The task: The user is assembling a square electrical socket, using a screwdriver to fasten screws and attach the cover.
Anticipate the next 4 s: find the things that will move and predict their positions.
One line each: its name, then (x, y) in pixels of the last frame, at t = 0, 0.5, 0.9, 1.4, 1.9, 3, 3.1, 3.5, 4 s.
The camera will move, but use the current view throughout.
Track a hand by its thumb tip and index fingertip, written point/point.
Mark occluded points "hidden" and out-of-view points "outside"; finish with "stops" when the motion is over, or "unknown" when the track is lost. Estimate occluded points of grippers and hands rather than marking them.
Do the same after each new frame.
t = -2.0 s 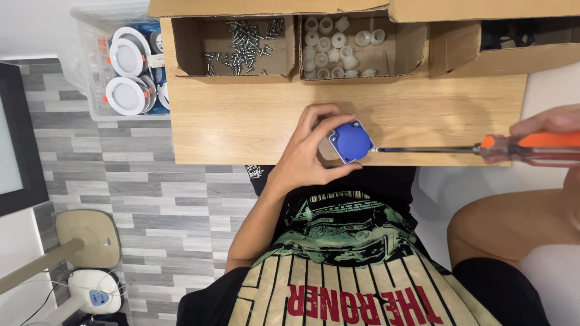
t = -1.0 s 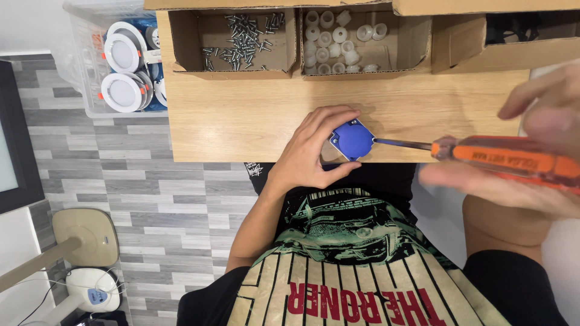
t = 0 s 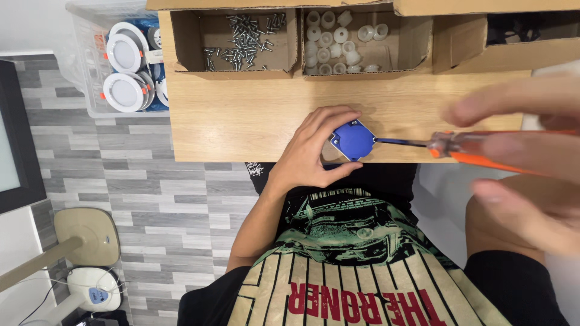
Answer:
orange-handled screwdriver: (467, 148) (447, 168) (453, 163) (457, 164) (444, 164) (441, 163) (447, 159) (440, 166) (439, 162)
right hand: (476, 184)/(499, 157) (460, 205)/(453, 162) (408, 199)/(484, 141) (505, 190)/(452, 168) (415, 182)/(489, 158) (425, 186)/(453, 164) (469, 185)/(433, 143) (436, 200)/(430, 167) (424, 182)/(473, 165)

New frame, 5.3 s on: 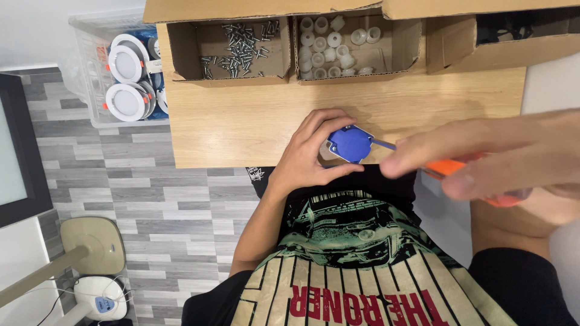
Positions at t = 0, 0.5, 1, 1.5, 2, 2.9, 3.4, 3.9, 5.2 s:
orange-handled screwdriver: (435, 164) (415, 135) (452, 138) (311, 45) (310, 41) (354, 74) (428, 123) (438, 156) (508, 158)
small silver screw: (372, 139) (368, 136) (362, 132) hidden hidden hidden hidden hidden hidden
small silver screw: hidden hidden hidden hidden hidden (254, 83) (283, 124) (309, 153) (369, 172)
left hand: (363, 171)/(354, 120) (366, 172)/(350, 123) (369, 168)/(346, 127) (370, 166)/(347, 123) (369, 167)/(347, 123) (341, 151)/(335, 119) (275, 141)/(272, 110) (312, 156)/(306, 148) (345, 170)/(360, 130)
right hand: (452, 187)/(398, 168) (404, 157)/(421, 109) (476, 146)/(473, 112) (327, 59)/(334, 34) (331, 52)/(343, 25) (385, 77)/(419, 53) (487, 127)/(527, 116) (492, 163)/(523, 154) outside/(541, 141)

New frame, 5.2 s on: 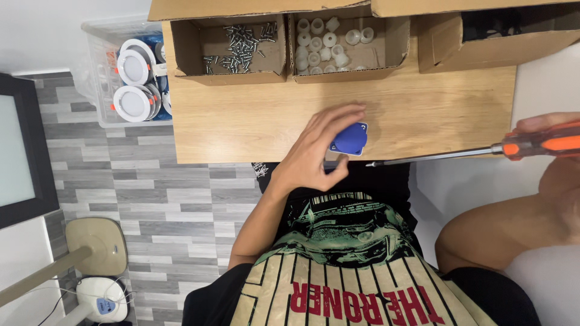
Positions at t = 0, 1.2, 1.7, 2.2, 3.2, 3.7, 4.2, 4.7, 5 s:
orange-handled screwdriver: (509, 148) (450, 120) (460, 128) (457, 136) (441, 151) (442, 167) (443, 150) (441, 154) (437, 161)
small silver screw: (371, 165) (376, 135) stops
left hand: (345, 160)/(360, 118) (371, 166)/(361, 117) stops
right hand: outside/(542, 130) (437, 124)/(519, 49) (492, 137)/(522, 96) (451, 113)/(452, 131) (399, 161)/(476, 130) (474, 189)/(430, 169) (409, 192)/(467, 128) (489, 156)/(436, 144) (395, 176)/(460, 141)

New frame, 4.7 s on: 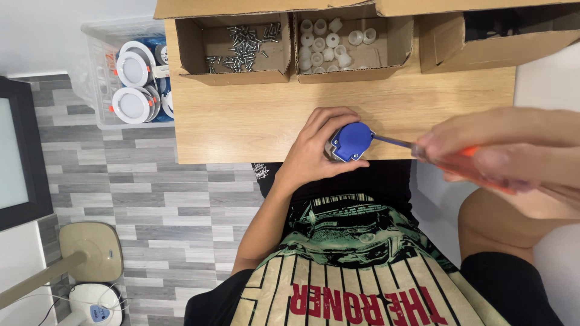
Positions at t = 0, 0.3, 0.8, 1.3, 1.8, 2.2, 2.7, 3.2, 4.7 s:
orange-handled screwdriver: (437, 156) (433, 161) (430, 170) (425, 152) (430, 165) (420, 150) (425, 158) (422, 146) (446, 102)
right hand: (483, 156)/(432, 146) (392, 177)/(455, 141) (464, 182)/(426, 163) (381, 150)/(440, 142) (463, 180)/(425, 170) (400, 154)/(429, 140) (474, 162)/(445, 159) (424, 184)/(448, 129) (485, 98)/(523, 92)

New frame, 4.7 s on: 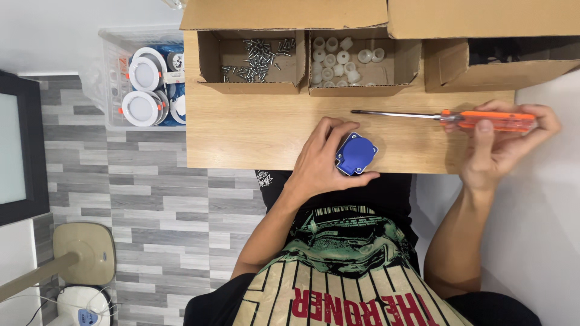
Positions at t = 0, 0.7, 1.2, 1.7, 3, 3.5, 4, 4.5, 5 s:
square white socket with blue cover: (355, 154) (357, 147) (349, 140) (349, 143) (377, 156) (377, 159) (372, 163) (379, 161) (380, 155)
orange-handled screwdriver: (450, 118) (396, 120) (394, 118) stops
left hand: (377, 180)/(357, 126) (369, 166)/(355, 123) (352, 160)/(336, 120) (349, 158)/(341, 124) (378, 186)/(374, 139) (370, 181)/(370, 145) (362, 168)/(365, 129) (380, 193)/(370, 140) (374, 175)/(369, 134)
right hand: (487, 116)/(523, 112) (411, 130)/(424, 123) (414, 126)/(423, 118) (422, 132)/(429, 124) (385, 172)/(395, 122) (401, 188)/(396, 123) (378, 187)/(375, 160) (384, 186)/(392, 133) (383, 187)/(400, 124)

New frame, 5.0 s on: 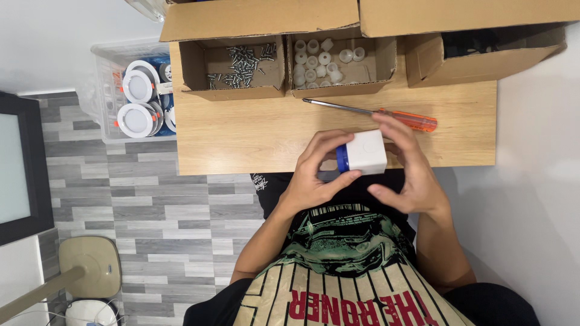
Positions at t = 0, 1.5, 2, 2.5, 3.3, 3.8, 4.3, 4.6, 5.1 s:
square white socket with blue cover: (362, 153) (352, 159) (354, 153) (306, 164) (157, 121) hidden hidden hidden hidden
left hand: (358, 173)/(351, 133) (355, 186)/(342, 126) (355, 176)/(354, 144) (320, 183)/(306, 144) (150, 115)/(147, 116) (77, 19)/(52, 5) outside outside outside
right hand: (369, 184)/(380, 121) (368, 186)/(365, 142) (374, 161)/(367, 122) (344, 174)/(343, 137) (342, 160)/(335, 145) (342, 159)/(337, 150) (345, 158)/(339, 148) (351, 150)/(346, 144) (373, 121)/(375, 114)

